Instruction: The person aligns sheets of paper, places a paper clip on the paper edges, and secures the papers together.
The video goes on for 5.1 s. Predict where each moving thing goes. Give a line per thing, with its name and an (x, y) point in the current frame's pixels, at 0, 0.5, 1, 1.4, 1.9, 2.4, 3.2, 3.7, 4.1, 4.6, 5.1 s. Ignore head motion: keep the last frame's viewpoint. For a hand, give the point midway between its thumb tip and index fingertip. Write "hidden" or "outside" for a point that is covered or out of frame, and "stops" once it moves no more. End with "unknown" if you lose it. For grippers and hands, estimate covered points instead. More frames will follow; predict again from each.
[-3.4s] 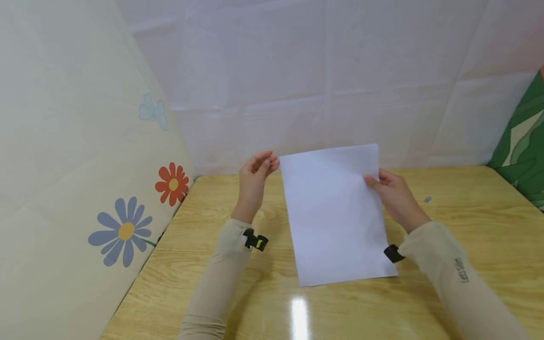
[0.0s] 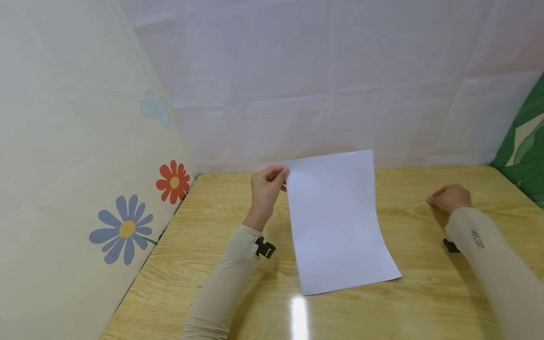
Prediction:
small blue paper clip: (429, 199) (429, 199) (429, 199) (429, 200) (430, 190) (425, 169) (403, 146) (375, 146) (357, 152) (337, 157) (317, 162)
left hand: (290, 169) (292, 170) (293, 171) (293, 172) (294, 171) (296, 171) (297, 170) (298, 171) (299, 171) (302, 171) (304, 172)

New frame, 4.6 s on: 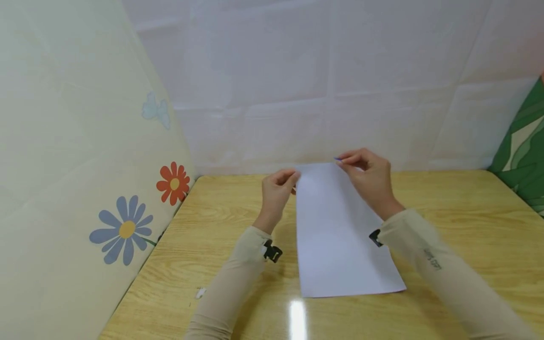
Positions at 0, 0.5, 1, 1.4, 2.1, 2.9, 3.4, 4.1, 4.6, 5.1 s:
stack of white paper sheets: (343, 229) (344, 230) (344, 230) (345, 230) (345, 232) (347, 239) (347, 238) (347, 240) stops
small blue paper clip: (337, 160) (319, 164) (310, 168) (309, 167) (308, 169) (310, 172) stops
left hand: (302, 173) (304, 174) (305, 174) (307, 173) (308, 175) (310, 180) (308, 181) (314, 183) stops
right hand: (343, 163) (326, 167) (317, 171) (314, 171) (315, 171) (316, 170) (313, 172) (317, 170) (316, 173) (316, 175)

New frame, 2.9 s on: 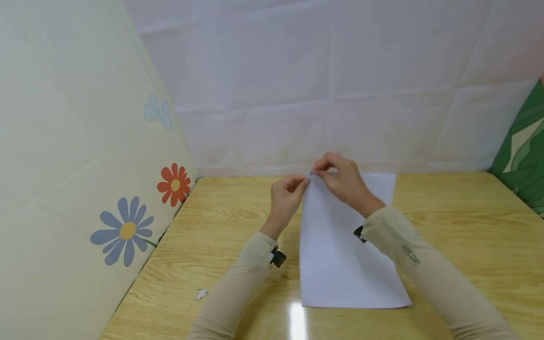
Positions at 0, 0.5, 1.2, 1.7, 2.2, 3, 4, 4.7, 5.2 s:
stack of white paper sheets: (348, 240) (349, 239) (349, 241) (350, 243) (350, 245) (346, 234) (345, 223) (342, 213) (339, 208)
small blue paper clip: (312, 173) (310, 174) (313, 172) (312, 172) (312, 175) (300, 168) (294, 161) (291, 155) (290, 150)
left hand: (312, 181) (310, 182) (315, 184) (315, 184) (315, 185) (304, 177) (294, 172) (294, 188) (294, 192)
right hand: (318, 171) (315, 173) (319, 171) (318, 173) (317, 175) (398, 191) (382, 215) (381, 208) (376, 203)

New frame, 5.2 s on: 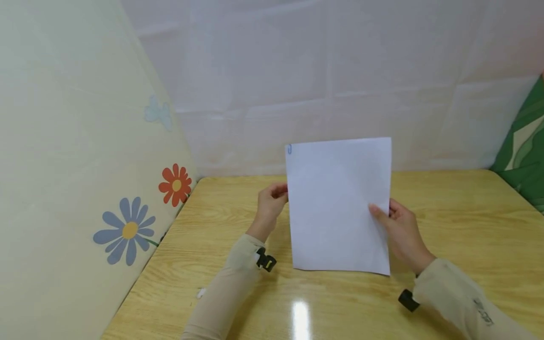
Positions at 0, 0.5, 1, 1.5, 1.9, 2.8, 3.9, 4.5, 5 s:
stack of white paper sheets: (339, 207) (340, 207) (340, 205) (340, 201) (339, 201) (333, 204) (335, 224) stops
small blue paper clip: (290, 149) (291, 149) (292, 147) (294, 142) (293, 141) (294, 147) (298, 177) (297, 185) (298, 184)
left hand: (294, 191) (296, 194) (292, 190) (298, 200) (294, 188) (298, 196) (309, 226) (306, 234) (306, 232)
right hand: (376, 202) (378, 202) (379, 200) (378, 195) (382, 183) (364, 195) (357, 220) stops

